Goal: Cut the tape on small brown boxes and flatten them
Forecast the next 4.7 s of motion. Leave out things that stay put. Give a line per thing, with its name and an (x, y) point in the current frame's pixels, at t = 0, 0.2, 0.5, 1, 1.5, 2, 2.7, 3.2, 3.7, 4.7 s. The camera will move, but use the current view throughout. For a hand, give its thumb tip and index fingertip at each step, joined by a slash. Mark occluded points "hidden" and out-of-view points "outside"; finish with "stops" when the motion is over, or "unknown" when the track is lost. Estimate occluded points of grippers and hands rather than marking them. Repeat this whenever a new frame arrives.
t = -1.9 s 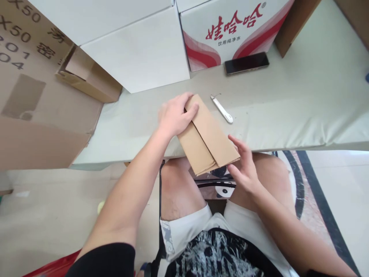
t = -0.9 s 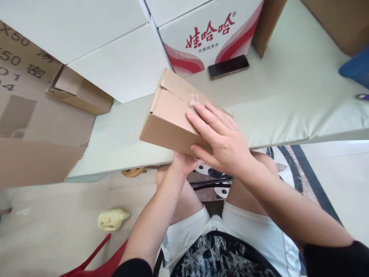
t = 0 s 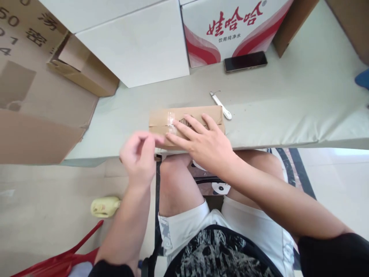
small brown cardboard box: (184, 128) (186, 129) (194, 130) (192, 130) (193, 129) (192, 130) (195, 129) (194, 130) (193, 128) (192, 114)
white utility knife: (221, 106) (221, 106) (221, 106) (234, 104) (208, 129) (194, 130) (217, 136) (250, 114) (206, 102) hidden
left hand: (157, 135)/(160, 140) (162, 107)/(166, 107) (169, 108)/(165, 121) (162, 107)/(167, 115) (162, 108)/(168, 115) (163, 106)/(168, 116) (172, 110)/(171, 117) (172, 110)/(170, 117) (171, 110)/(167, 111) (146, 102)/(139, 92)
right hand: (186, 145)/(167, 137) (185, 146)/(166, 138) (229, 110)/(227, 99) (245, 106)/(239, 112) (220, 126)/(215, 128) (199, 130)/(196, 129) (229, 135)/(224, 133) (259, 118)/(254, 111) (226, 110)/(222, 107) (225, 74)/(219, 84)

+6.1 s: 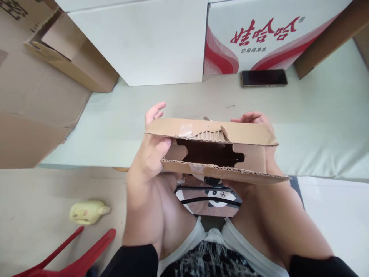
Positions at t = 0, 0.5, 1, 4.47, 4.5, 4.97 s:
small brown cardboard box: (212, 151) (208, 144) (208, 149) (204, 137) (204, 137) (203, 139)
left hand: (171, 141)/(168, 120) (164, 134)/(156, 132) (167, 133)/(160, 130) (148, 124)/(148, 121) (148, 123)/(148, 121) (151, 121)/(150, 121)
right hand: (249, 119)/(244, 120) (278, 127)/(267, 127) unknown

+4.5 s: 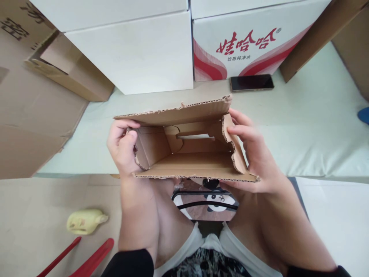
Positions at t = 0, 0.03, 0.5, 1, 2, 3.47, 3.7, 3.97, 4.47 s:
left hand: (136, 133)/(136, 129) (136, 132)/(136, 130) (138, 130)/(139, 129) (141, 131)/(141, 128) (140, 131)/(143, 129) (142, 131)/(144, 128) stops
right hand: (220, 198)/(222, 136) (220, 198)/(222, 135) (218, 199)/(222, 133) (219, 189)/(220, 131) (219, 189)/(222, 127) (219, 188)/(219, 127) stops

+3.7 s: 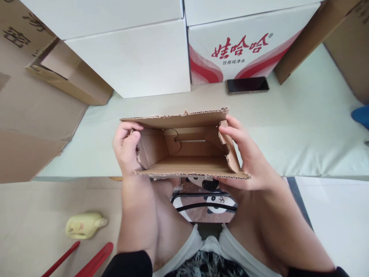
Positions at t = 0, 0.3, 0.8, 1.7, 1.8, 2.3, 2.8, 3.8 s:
small brown cardboard box: (184, 145) (184, 146) (185, 145) (185, 145) (185, 145) (186, 145) (190, 141) (169, 137)
left hand: (139, 133)/(140, 131) (139, 133)/(141, 131) (140, 133)/(141, 131) (139, 133)/(141, 131) (140, 133)/(142, 130) (139, 133)/(141, 132) (141, 133)/(141, 130) (91, 148)/(96, 155)
right hand: (215, 190)/(214, 129) (215, 191)/(213, 130) (215, 191)/(213, 130) (215, 181)/(215, 130) (215, 180)/(216, 129) (217, 179)/(213, 160) (223, 173)/(233, 150) (227, 129)/(224, 130)

